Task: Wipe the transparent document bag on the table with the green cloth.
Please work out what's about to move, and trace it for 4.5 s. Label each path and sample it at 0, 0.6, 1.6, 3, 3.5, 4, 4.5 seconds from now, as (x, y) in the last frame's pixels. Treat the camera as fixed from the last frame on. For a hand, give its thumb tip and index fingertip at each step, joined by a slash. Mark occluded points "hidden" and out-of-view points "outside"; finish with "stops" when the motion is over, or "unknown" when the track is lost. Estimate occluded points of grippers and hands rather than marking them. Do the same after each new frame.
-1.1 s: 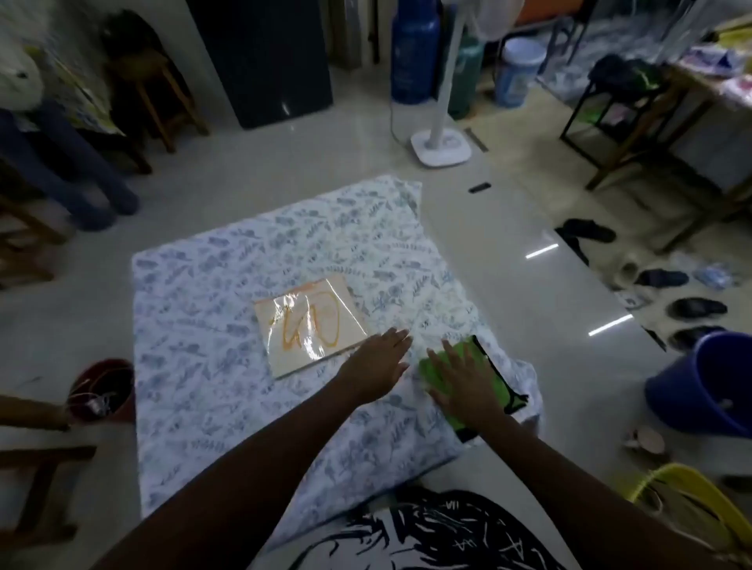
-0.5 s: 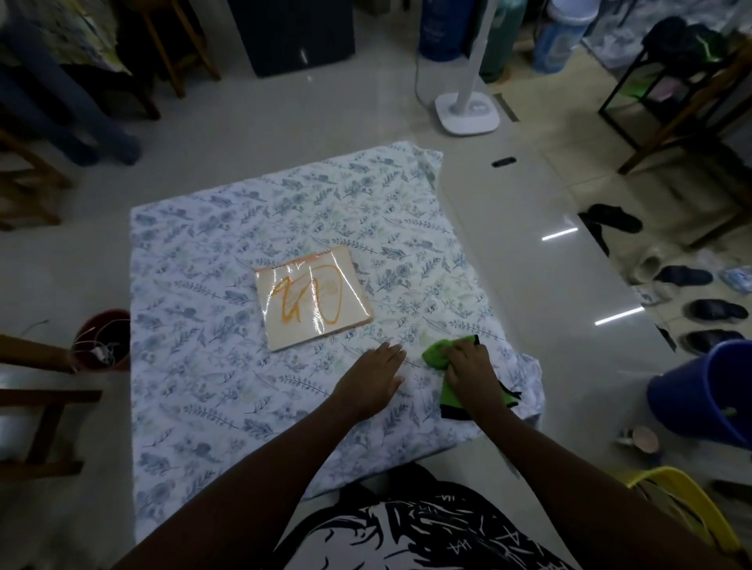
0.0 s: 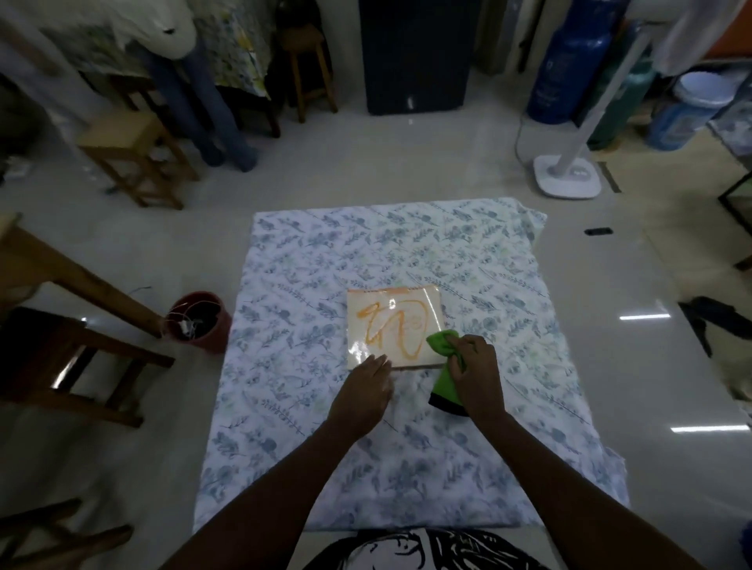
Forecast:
green cloth with black trim: (449, 371) (420, 326) (405, 334) (389, 342) (380, 347) (387, 348) (411, 351)
transparent document bag with orange edge: (396, 327) (396, 327) (396, 327) (396, 327) (400, 338) (398, 338) (408, 345)
left hand: (388, 384)/(384, 359) (373, 384)/(368, 352) (358, 388)/(367, 353) (340, 381)/(348, 352) (347, 373)/(349, 357) (345, 371)/(347, 365) (354, 378)/(349, 359)
right hand: (454, 360)/(449, 340) (394, 326)/(400, 301) (381, 330)/(386, 305) (365, 346)/(368, 320) (356, 349)/(361, 323) (362, 349)/(368, 323) (384, 348)/(400, 325)

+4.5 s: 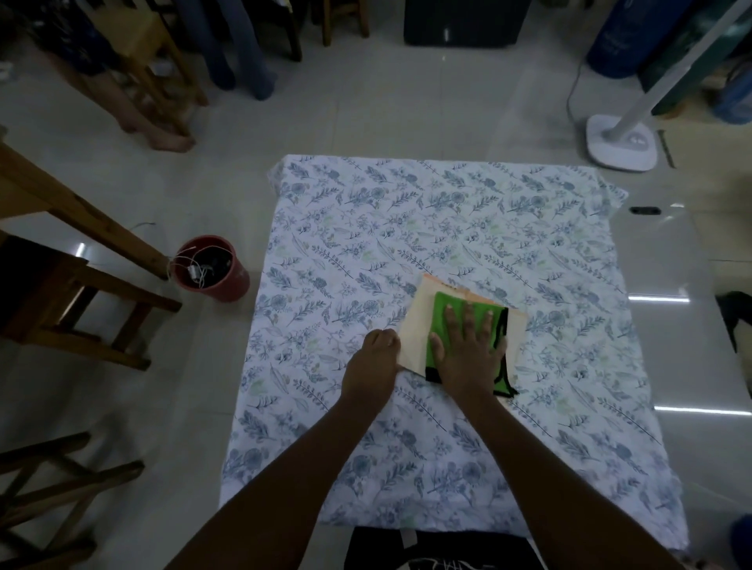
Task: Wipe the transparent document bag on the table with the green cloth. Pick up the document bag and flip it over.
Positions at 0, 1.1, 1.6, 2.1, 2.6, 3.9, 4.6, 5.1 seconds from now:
green cloth with black trim: (470, 343) (497, 335) (500, 322) (512, 355) (626, 466) (608, 468) stops
transparent document bag with orange edge: (462, 333) (458, 312) (458, 312) (458, 312) (458, 312) (458, 314) (460, 274) (457, 290)
left hand: (400, 366)/(395, 342) (437, 354)/(423, 316) (444, 353)/(423, 315) (440, 354)/(427, 314) (517, 409)/(521, 369) (417, 317)/(409, 309) (419, 273)/(415, 249) (406, 283)/(397, 263)
right hand: (436, 335)/(454, 308) (463, 325)/(477, 299) (464, 319)/(472, 291) (488, 369)/(484, 336) (577, 459)/(584, 423) (512, 313)/(516, 316) (537, 267)/(524, 255) (528, 289)/(525, 279)

